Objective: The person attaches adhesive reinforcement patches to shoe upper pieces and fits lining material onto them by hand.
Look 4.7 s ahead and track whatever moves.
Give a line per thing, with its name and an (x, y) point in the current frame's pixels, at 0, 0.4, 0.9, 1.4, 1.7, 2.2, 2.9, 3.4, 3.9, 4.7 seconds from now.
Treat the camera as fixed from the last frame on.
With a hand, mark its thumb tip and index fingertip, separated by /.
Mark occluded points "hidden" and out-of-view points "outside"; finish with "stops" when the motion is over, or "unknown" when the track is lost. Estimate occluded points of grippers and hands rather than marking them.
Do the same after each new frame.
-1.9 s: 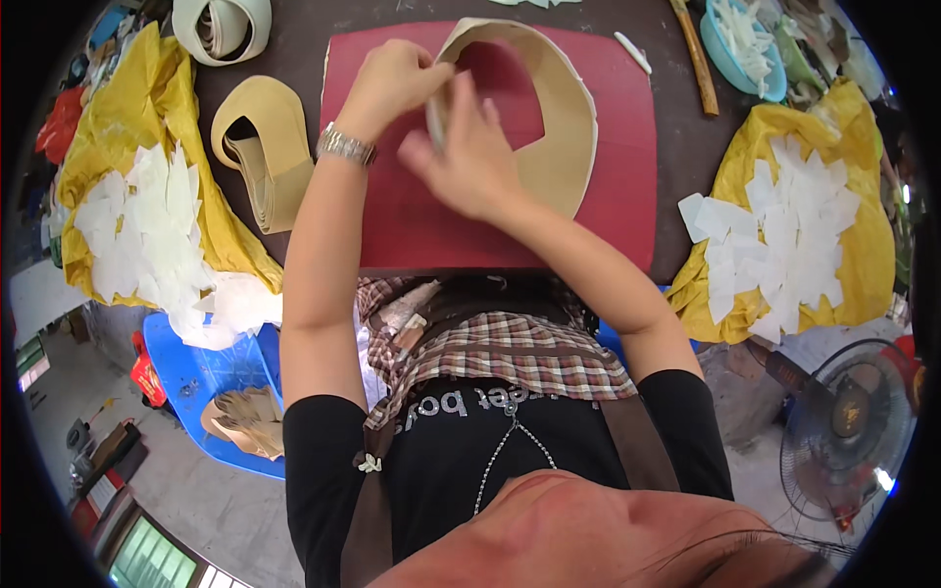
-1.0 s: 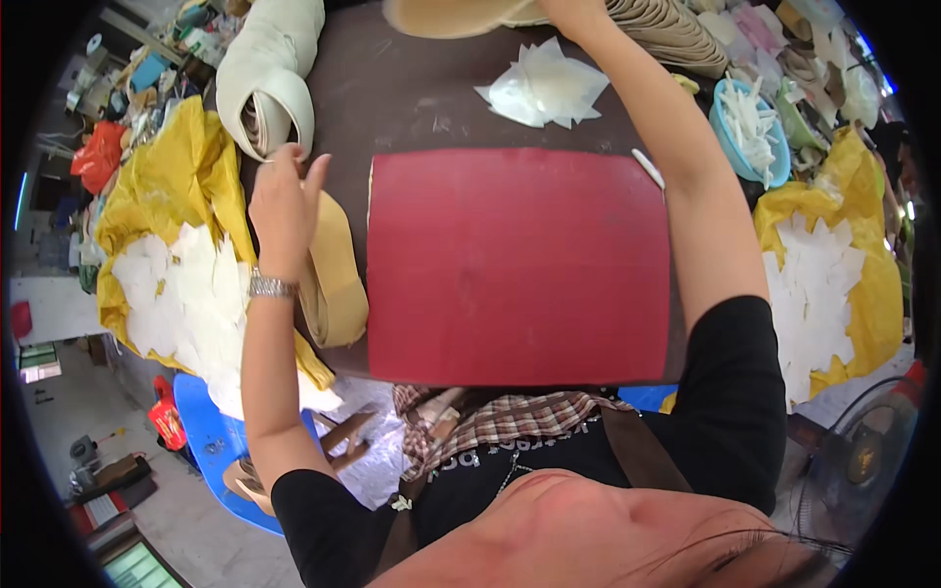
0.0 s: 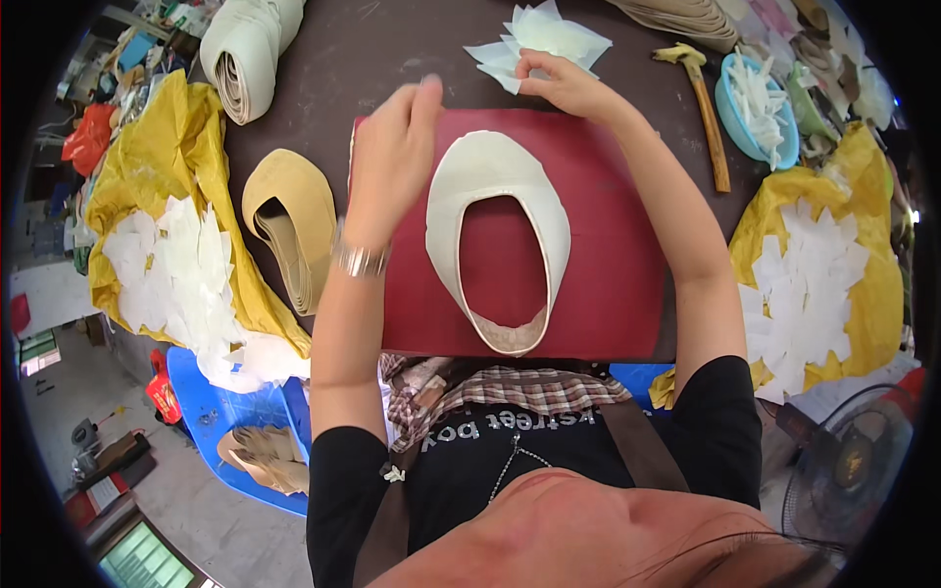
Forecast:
cream shoe upper: (497, 228) (497, 228) (503, 233) (521, 291) (521, 294) (513, 252) (523, 221) stops
translucent curved toe patch: hidden (465, 81) (553, 107) (504, 221) (498, 218) (511, 181) (525, 150) stops
white angular reinforcement patch: hidden hidden hidden hidden hidden hidden (732, 346) (736, 353) (714, 332) (655, 280)
left hand: (450, 96)/(445, 103) (442, 100)/(444, 114) (490, 201)/(484, 164) (472, 231)/(460, 214) (465, 225)/(455, 217) (436, 206)/(435, 183) (717, 333)/(737, 312) (728, 364)/(738, 348) (729, 345)/(733, 331) (644, 260)/(650, 245)
right hand: (517, 96)/(520, 93) (514, 90)/(519, 61) (567, 128)/(545, 128) (519, 208)/(533, 229) (509, 210)/(532, 230) (562, 200)/(577, 203) (760, 329)/(767, 323) (750, 350)/(753, 357) (732, 339)/(733, 341) (729, 332)/(756, 317)

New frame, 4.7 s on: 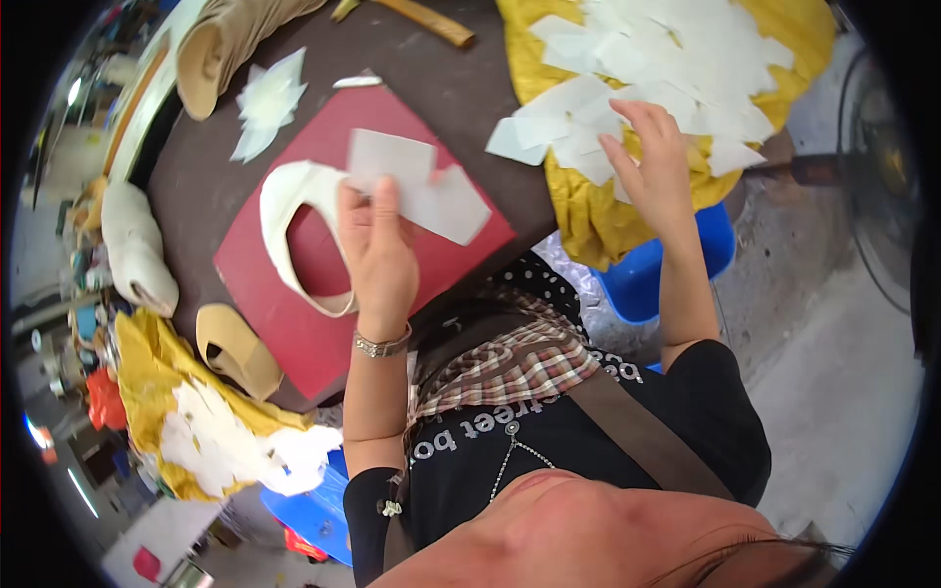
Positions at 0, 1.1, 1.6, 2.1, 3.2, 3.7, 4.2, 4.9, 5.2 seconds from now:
cream shoe upper: (312, 235) (250, 213) (304, 198) (271, 234) (248, 263) (265, 261) (278, 267) (296, 249) (301, 251)
translucent curved toe patch: (285, 187) (228, 179) (276, 199) (233, 226) (212, 254) (244, 251) (250, 253) (265, 239) (272, 240)
white angular reinforcement patch: (416, 184) (295, 237) (317, 231) (322, 247) (297, 256) (324, 304) (326, 286) (329, 272) (336, 276)
narrow white reinforcement strip: (357, 82) (357, 82) (357, 82) (355, 74) (337, 274) (323, 267) (312, 261) (319, 238) (323, 238)
left hand: (378, 183)/(382, 164) (294, 265)/(285, 225) (308, 240)/(309, 217) (346, 271)/(287, 228) (317, 288)/(279, 275) (322, 267)/(313, 245) (319, 262)/(317, 246) (316, 250)/(313, 235) (323, 262)/(318, 243)
right hand: (606, 142)/(617, 101) (298, 248)/(282, 220) (303, 227)/(321, 154) (355, 69)/(362, 57) (345, 286)/(325, 267) (305, 253)/(309, 243) (314, 251)/(315, 243) (318, 229)/(324, 218) (321, 227)/(337, 212)

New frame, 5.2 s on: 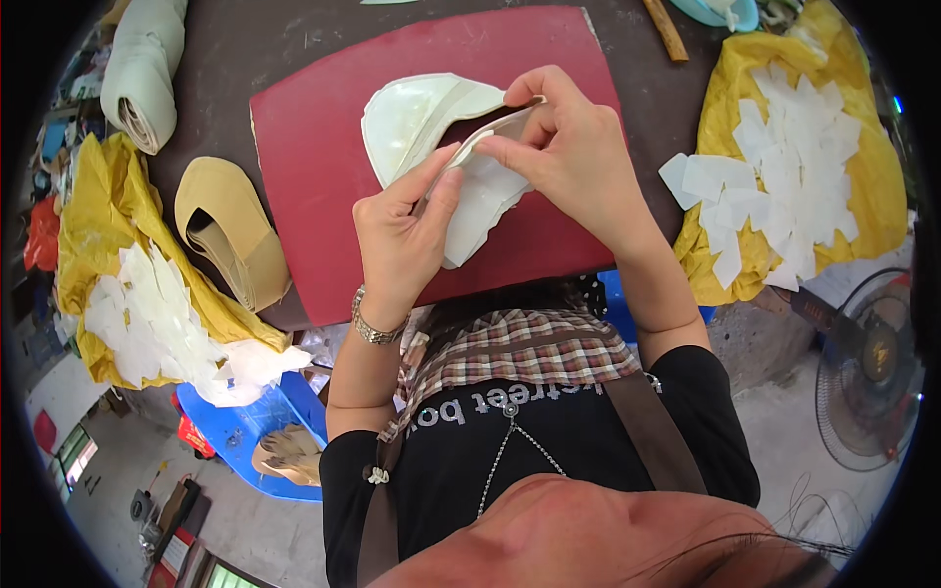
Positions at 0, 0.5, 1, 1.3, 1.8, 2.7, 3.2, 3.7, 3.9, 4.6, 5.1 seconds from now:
cream shoe upper: (447, 150) (534, 145) (470, 144) (513, 134) (529, 134) (585, 154) (540, 149) (511, 195) (531, 190) (404, 163) (382, 125)
translucent curved toe patch: (403, 113) (472, 106) (391, 116) (448, 86) (453, 83) hidden hidden hidden hidden hidden hidden
white angular reinforcement patch: (479, 203) (514, 224) hidden hidden hidden hidden hidden hidden hidden hidden hidden
tan shoe lining: (231, 231) (231, 231) (231, 231) (231, 231) (193, 288) (407, 186) (419, 170) (437, 210) (449, 197) (323, 139) (377, 182)
left hand: (455, 174)/(451, 147) (441, 196)/(395, 128) (370, 123)/(342, 75) (282, 290)/(258, 289) (209, 343)/(214, 337) (423, 232)/(451, 206) (469, 209)/(526, 199) (509, 305)/(519, 286) (506, 302)/(512, 292) (399, 252)/(394, 216) (436, 258)/(463, 229)
right hand: (493, 139)/(518, 134) (530, 162)/(515, 139) (555, 237)/(544, 202) (528, 216)/(542, 188) (254, 255)/(258, 259) (564, 236)/(549, 199) (516, 218)/(500, 182) (505, 281)/(510, 241) (512, 289)/(503, 263) (416, 278)/(406, 128) (503, 166)/(496, 117)

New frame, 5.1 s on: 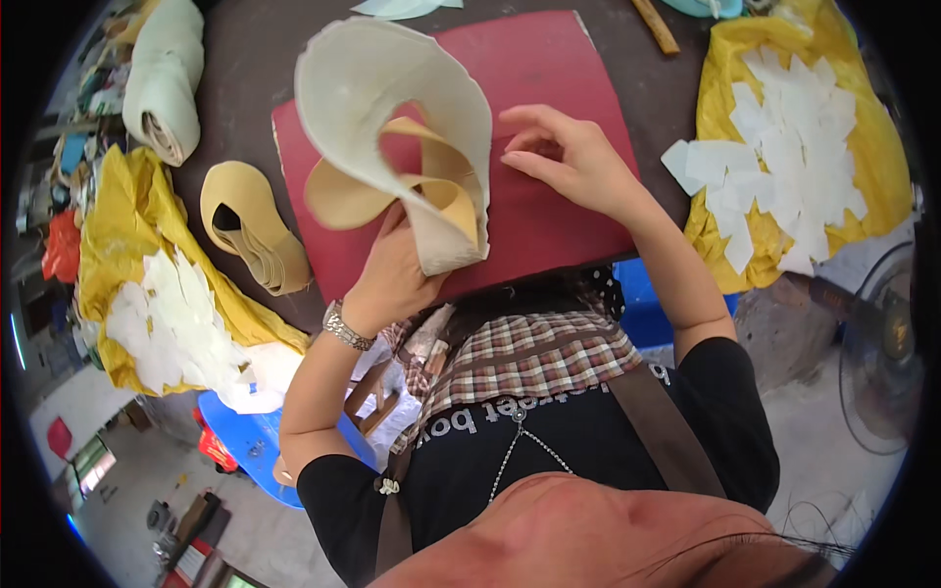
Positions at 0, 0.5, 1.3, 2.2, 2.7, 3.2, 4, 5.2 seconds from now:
cream shoe upper: (397, 132) (398, 129) (470, 194) (453, 112) (491, 149) (479, 129) (469, 122) (478, 191)
tan shoe lining: (394, 184) (402, 164) (471, 170) (442, 120) (471, 193) (447, 152) (463, 135) (458, 191)
left hand: (453, 255)/(477, 225) (453, 253)/(477, 212) (437, 312)/(398, 255) (476, 136)/(464, 125) (493, 194)/(492, 174) (489, 180)/(476, 163) (435, 178)/(435, 146) (426, 237)/(410, 186)
right hand: (510, 162)/(501, 117) (472, 160)/(480, 147) (491, 150)/(476, 139) (564, 166)/(547, 150) (575, 235)/(564, 204) (561, 218)/(547, 176) (526, 265)/(458, 225) (390, 140)/(408, 112)

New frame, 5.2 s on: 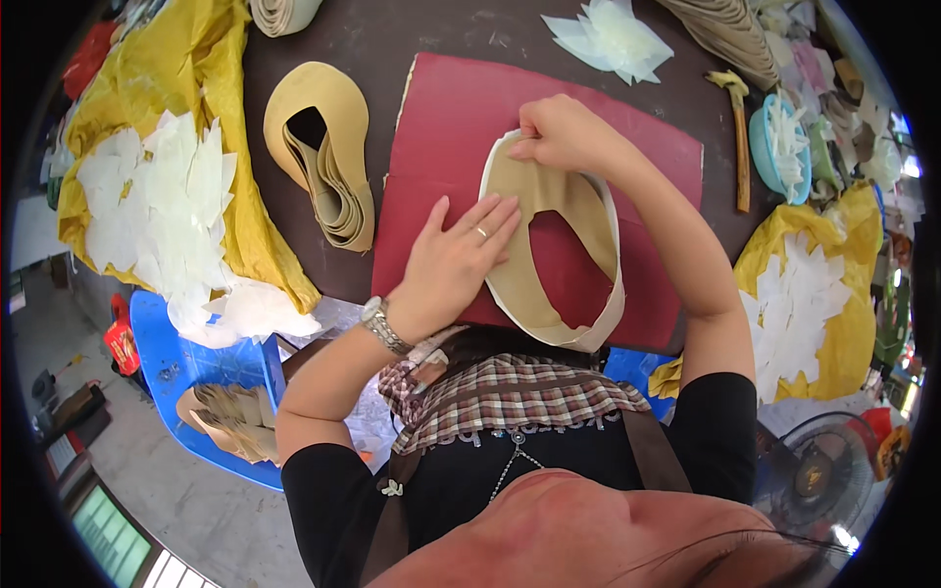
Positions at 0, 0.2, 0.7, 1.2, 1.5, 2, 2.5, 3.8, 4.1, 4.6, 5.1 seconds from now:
cream shoe upper: (553, 240) (557, 237) (547, 234) (598, 270) (600, 272) (606, 281) (632, 278) (591, 207) (577, 206) (603, 207) (574, 207)
tan shoe lining: (550, 235) (554, 234) (548, 231) (599, 272) (602, 274) (598, 285) (619, 293) (596, 221) (577, 224) (609, 210) (577, 225)
left hand: (495, 258)/(516, 209) (501, 250)/(529, 188) (488, 244)/(523, 162) (545, 276)/(566, 248) (545, 277)/(576, 242) (572, 181)/(567, 174) (602, 220)/(597, 217) (518, 140)/(508, 137) (509, 136)/(506, 121) (524, 203)/(512, 208) (502, 124)/(508, 97)
right hand: (511, 154)/(535, 140) (537, 171)/(575, 159) (547, 159)/(562, 162) (563, 208)/(579, 207) (570, 203)/(592, 204) (592, 237)/(596, 229) (612, 260)/(616, 257) (505, 249)/(555, 183) (528, 305)/(544, 242) (536, 217)/(544, 207) (512, 235)/(526, 196)

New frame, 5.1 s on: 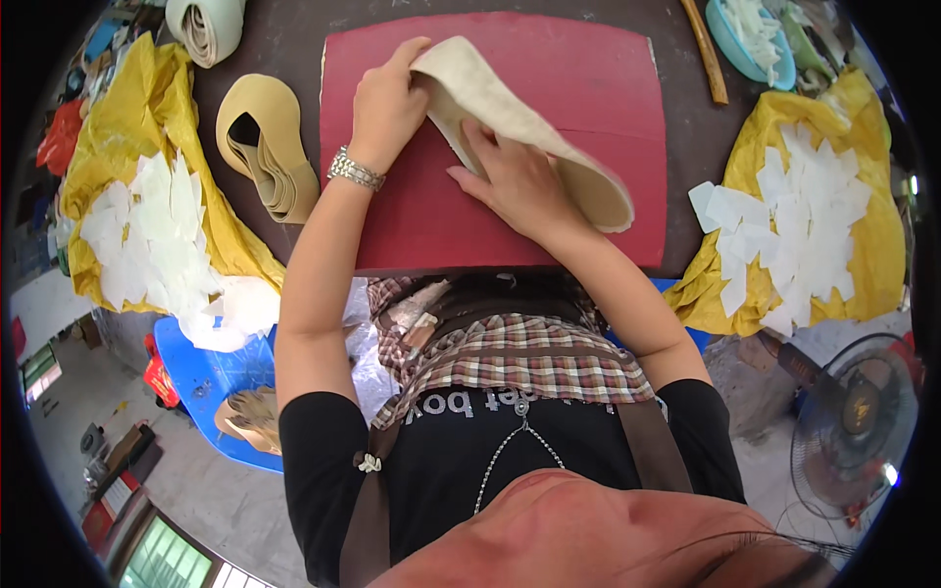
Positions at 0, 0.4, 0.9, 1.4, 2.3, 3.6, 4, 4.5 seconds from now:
cream shoe upper: (522, 132) (535, 133) outside outside stops
tan shoe lining: (529, 150) (543, 145) outside outside stops
stack of cream shoe uppers: (204, 28) (204, 28) (204, 28) outside outside outside stops
cream shoe upper: hidden hidden hidden hidden hidden (542, 156) (539, 137) (539, 137)
left hand: (424, 72)/(425, 45) (427, 81)/(433, 53) (415, 121)/(389, 64) (244, 41)/(201, 37) (369, 4)/outside (494, 126)/(496, 101) (534, 57)/(533, 52) outside
right hand: (464, 176)/(469, 134) (451, 197)/(457, 139) (425, 13)/outside outside outside (572, 20)/(577, 12) outside (611, 56)/(603, 26)

